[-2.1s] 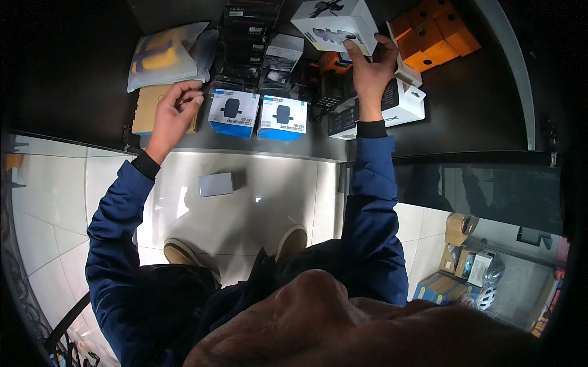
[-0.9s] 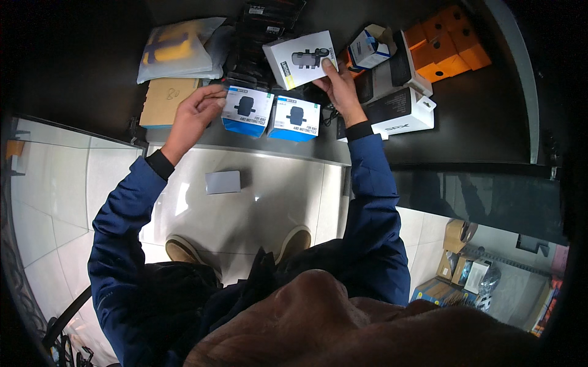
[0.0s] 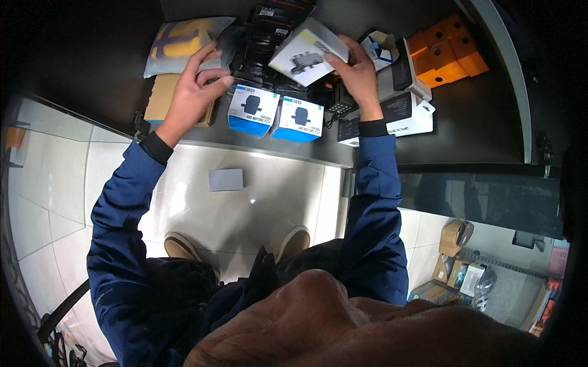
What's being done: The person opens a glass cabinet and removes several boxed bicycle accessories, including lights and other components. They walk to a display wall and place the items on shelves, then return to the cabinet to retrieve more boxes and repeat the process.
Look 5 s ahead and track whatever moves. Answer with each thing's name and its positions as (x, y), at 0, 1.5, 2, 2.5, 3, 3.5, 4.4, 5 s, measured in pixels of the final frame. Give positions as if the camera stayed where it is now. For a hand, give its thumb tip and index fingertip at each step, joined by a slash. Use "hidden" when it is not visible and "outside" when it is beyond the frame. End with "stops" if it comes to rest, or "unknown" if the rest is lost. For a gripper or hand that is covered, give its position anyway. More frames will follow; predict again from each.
white phone mount box: (308, 53) (304, 72) stops
white phone mount box: (226, 180) (226, 180) (235, 183) (259, 134) (265, 85) (229, 95) (345, 42) (317, 37)
left hand: (227, 81)/(214, 46) (218, 113)/(220, 120) (224, 188)/(234, 160) (232, 119)/(239, 108) (230, 109)/(227, 96) (198, 96)/(235, 95) (228, 119)/(241, 130) (220, 47)/(228, 42)
right hand: (325, 57)/(337, 39) (319, 92)/(325, 80) (261, 161)/(258, 140) (284, 136)/(272, 118) (288, 100)/(291, 82) (265, 129)/(266, 105) (351, 53)/(370, 40) (318, 50)/(331, 46)

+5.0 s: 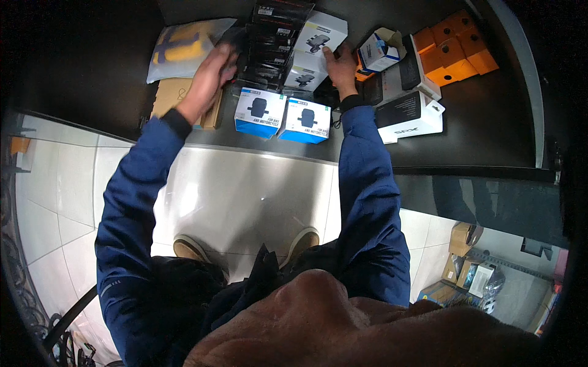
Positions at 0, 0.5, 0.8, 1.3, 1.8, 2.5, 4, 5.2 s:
blue and white phone holder box: (259, 112) (259, 112) (259, 112) (258, 111) (254, 141) (253, 131) (258, 99) (262, 93)
blue and white phone holder box: (306, 120) (306, 120) (306, 120) (304, 119) (299, 149) (295, 135) (305, 105) (308, 101)
blue and white phone holder box: hidden hidden hidden hidden (257, 117) (259, 104) (259, 104) (259, 118)
left hand: (222, 50)/(230, 44) (260, 15)/(256, 15) (250, 46)/(245, 35) (257, 115)/(243, 80) (247, 148)/(245, 128) (246, 146)/(240, 112) (251, 117)/(239, 82) (253, 118)/(244, 94)
right hand: (323, 49)/(337, 44) (316, 49)/(332, 45) (328, 76)/(343, 60) (310, 131)/(325, 97) (308, 154)/(319, 133) (296, 149)/(315, 122) (306, 121)/(324, 97) (300, 138)/(313, 124)

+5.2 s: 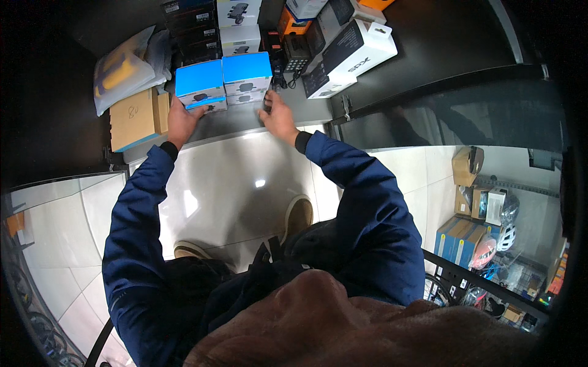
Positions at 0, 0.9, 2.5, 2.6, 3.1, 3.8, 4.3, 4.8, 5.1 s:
black bike light with strap: (269, 99) (278, 87) (248, 138) (244, 140) (214, 132) (215, 134) (239, 150) (277, 89) (276, 80)
left hand: (205, 107)/(189, 89) (213, 149)/(213, 149) (245, 143)/(248, 134) (246, 144)/(248, 135) (223, 131)/(221, 125) (222, 134)/(220, 125) (240, 152)/(239, 141) (235, 162)/(237, 161) (232, 167)/(234, 167)
right hand: (259, 110)/(268, 92) (273, 92)/(276, 92) (272, 142)/(259, 137) (268, 144)/(254, 139) (261, 166)/(251, 163) (258, 160)/(248, 156) (248, 157)/(246, 156) (271, 95)/(284, 105) (265, 88)/(280, 90)

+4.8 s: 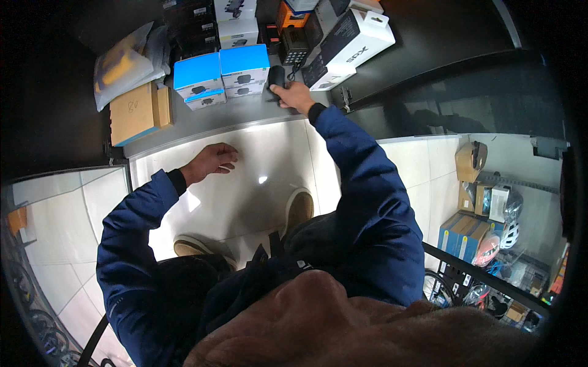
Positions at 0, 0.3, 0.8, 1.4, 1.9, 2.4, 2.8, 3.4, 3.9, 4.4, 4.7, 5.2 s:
small dark glossy accessory package: hidden hidden hidden hidden hidden hidden hidden hidden (299, 36) (293, 38) (294, 43) (249, 123)
left hand: (234, 155)/(236, 154) (232, 160)/(233, 160) (231, 159)/(234, 159) (229, 163)/(231, 164) (226, 163)/(229, 165) (225, 164)/(227, 167) (224, 165)/(227, 166) (225, 164)/(227, 167) (233, 159)/(234, 161) (233, 161)/(233, 163) (234, 157)/(235, 158) (243, 138)/(246, 134)
right hand: (271, 88)/(284, 99) (264, 81)/(280, 83) (282, 70)/(286, 61) (274, 69)/(277, 50) (274, 72)/(276, 67) (276, 49)/(278, 42) (279, 61)/(282, 43) (269, 67)/(272, 50) (286, 47)/(289, 37) (284, 48)/(291, 37) (290, 54)/(299, 39) (266, 104)/(263, 92)

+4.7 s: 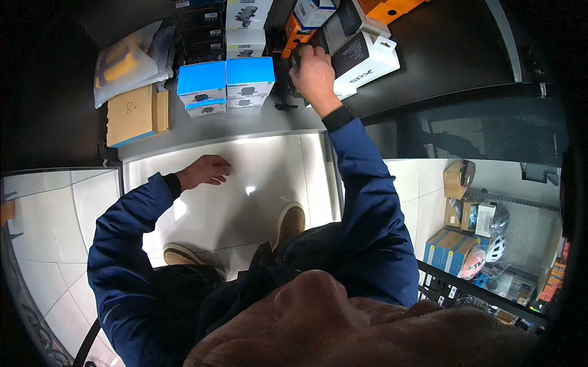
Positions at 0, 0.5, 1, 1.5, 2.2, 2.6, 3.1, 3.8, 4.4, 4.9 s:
small dark glossy accessory package: (300, 59) (250, 136) (242, 127) (241, 127) (260, 150) (299, 55) (298, 49) hidden hidden hidden
small open blue and white carton: (315, 12) (315, 12) (315, 12) (315, 12) (315, 12) (315, 12) (315, 12) (312, 19) (307, 14) (277, 25)
left hand: (230, 168)/(230, 169) (243, 151)/(245, 146) (237, 143)/(239, 139) (238, 146)/(238, 137) (242, 169)/(242, 159) (240, 172)/(239, 171) stops
right hand: (294, 69)/(305, 55) (269, 118)/(266, 106) (256, 129)/(249, 122) (255, 130)/(249, 121) (268, 136)/(263, 124) (293, 64)/(303, 46) (291, 52)/(295, 45) (296, 34)/(303, 33) (306, 6)/outside (285, 41)/(298, 15)

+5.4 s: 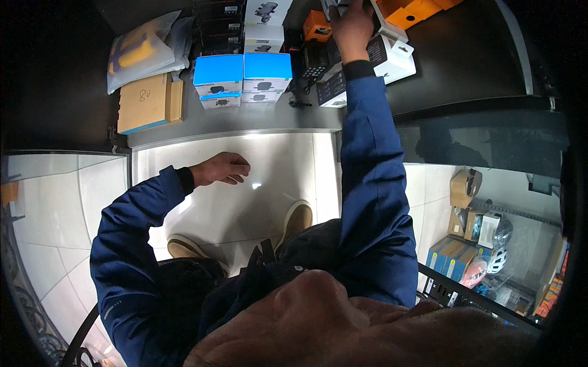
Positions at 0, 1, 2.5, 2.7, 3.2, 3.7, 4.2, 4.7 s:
black and white XDS box: (389, 61) (389, 61) (389, 61) (377, 65) (397, 63) (373, 64) (387, 60) (387, 60)
right hand: (338, 12)/outside (274, 78)/(274, 63) (341, 94)/(354, 93) (378, 49)/(410, 49) (399, 49)/(443, 44) (377, 49)/(411, 45) (355, 55)/(354, 43) (291, 82)/(302, 76)

